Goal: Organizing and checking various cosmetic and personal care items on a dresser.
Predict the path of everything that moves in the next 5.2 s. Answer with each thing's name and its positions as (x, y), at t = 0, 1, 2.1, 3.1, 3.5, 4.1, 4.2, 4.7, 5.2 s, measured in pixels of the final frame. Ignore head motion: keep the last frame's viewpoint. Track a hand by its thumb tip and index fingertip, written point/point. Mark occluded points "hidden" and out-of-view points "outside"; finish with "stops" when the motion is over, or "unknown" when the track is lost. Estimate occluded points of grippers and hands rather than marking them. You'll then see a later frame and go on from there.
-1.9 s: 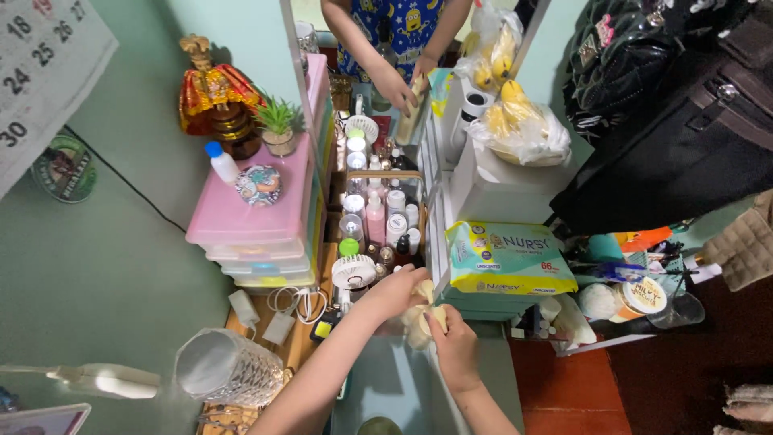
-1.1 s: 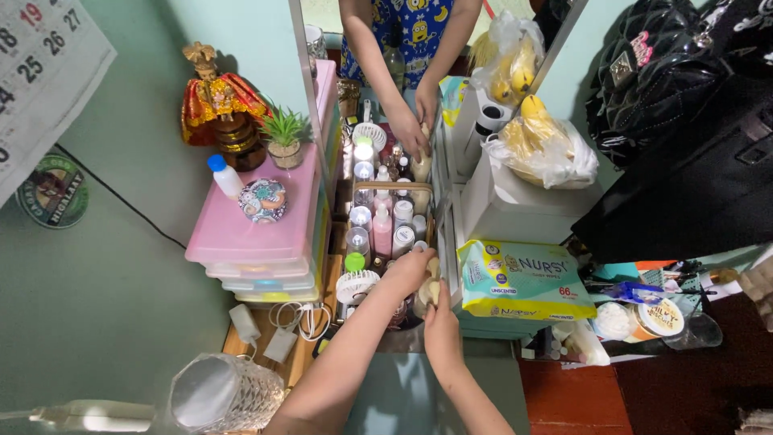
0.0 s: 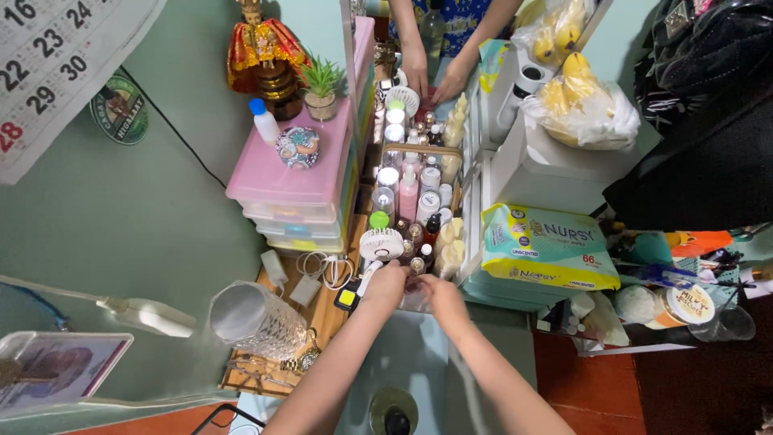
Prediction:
pale green bottle with black cap: (394, 413) (394, 413) (394, 413) (390, 416) (392, 409) (395, 337) (391, 316) (394, 293) (396, 298)
small bottle with rose-gold cap: (415, 268) (407, 260) (405, 267) (398, 272) (398, 272) (398, 272) (398, 272) hidden hidden
left hand: (401, 280)/(404, 279) (406, 276)/(424, 262) (395, 291)/(408, 277) outside/(385, 380) outside/(388, 381) (387, 367)/(381, 315) (372, 341)/(374, 302) (354, 306)/(347, 288) (351, 319)/(342, 289)
right hand: (422, 286)/(415, 277) (446, 284)/(440, 276) (446, 290)/(447, 263) outside/(384, 401) (389, 426)/(393, 398) (390, 345)/(400, 324) (388, 323)/(397, 305) (400, 294)/(405, 271) (428, 326)/(432, 303)

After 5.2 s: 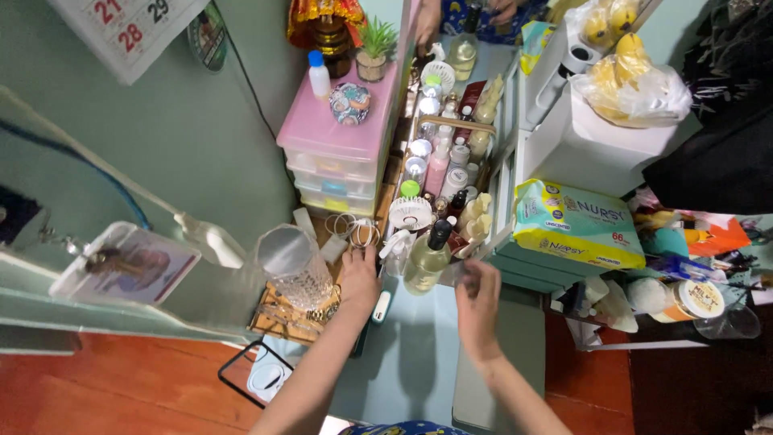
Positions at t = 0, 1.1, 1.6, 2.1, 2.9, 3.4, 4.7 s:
black and yellow keychain light: hidden (374, 354) (393, 340) (388, 352) (364, 275) (368, 278) (380, 296)
left hand: (375, 279)/(369, 249) (363, 356)/(354, 339) (361, 386)/(367, 375) (383, 376)/(366, 343) (365, 351)/(354, 319) (359, 335)/(351, 300) (372, 325)/(362, 294)
right hand: (457, 286)/(463, 265) (378, 354)/(372, 337) (396, 341)/(395, 327) (391, 352)/(379, 329) (366, 276)/(363, 259) (372, 278)/(371, 260) (389, 304)/(384, 281)

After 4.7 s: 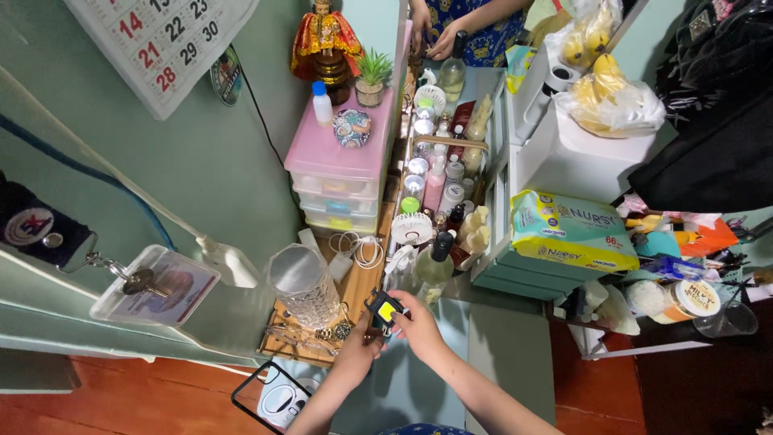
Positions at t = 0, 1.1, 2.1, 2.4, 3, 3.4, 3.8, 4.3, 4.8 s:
black and yellow keychain light: (386, 311) (526, 246) (627, 200) (663, 192) outside outside outside outside outside
black zippered sling bag: (713, 163) (713, 163) (713, 163) (713, 163) (707, 148) (687, 140) (715, 145) (739, 144) (747, 148)
left hand: (380, 339)/(369, 309) (519, 250)/(517, 234) (632, 195)/(637, 177) (674, 185)/(677, 167) outside outside outside outside outside
right hand: (395, 318)/(390, 295) (544, 263)/(558, 231) (663, 209)/(679, 163) (714, 188)/(717, 156) outside outside outside outside outside

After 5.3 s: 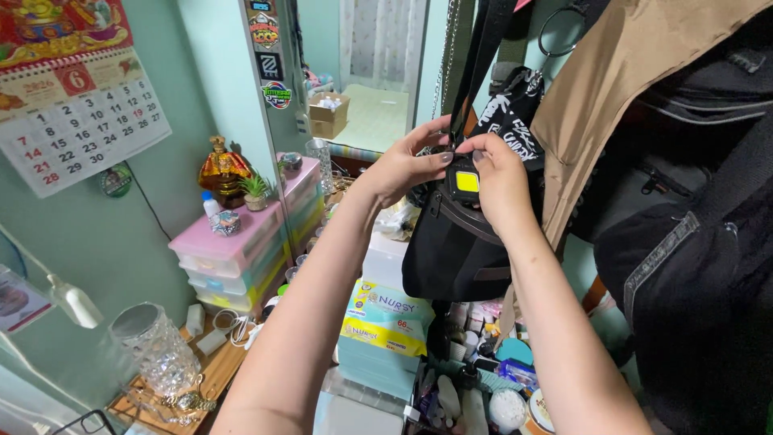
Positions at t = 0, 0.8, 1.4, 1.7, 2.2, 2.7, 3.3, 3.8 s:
black and yellow keychain light: (466, 181) (452, 186) (481, 183) (479, 178) (447, 190) (433, 172) hidden hidden
black zippered sling bag: (457, 242) (450, 248) (452, 244) (447, 241) (442, 248) (470, 226) hidden hidden
left hand: (445, 158)/(448, 120) (449, 154)/(458, 130) (454, 125)/(457, 137) (450, 126)/(456, 134) (439, 131)/(451, 134) (345, 265)/(358, 258) outside outside
right hand: (478, 154)/(462, 152) (463, 175)/(468, 156) (480, 152)/(471, 149) (479, 147)/(470, 145) (475, 168)/(467, 158) (382, 295)/(371, 289) outside outside

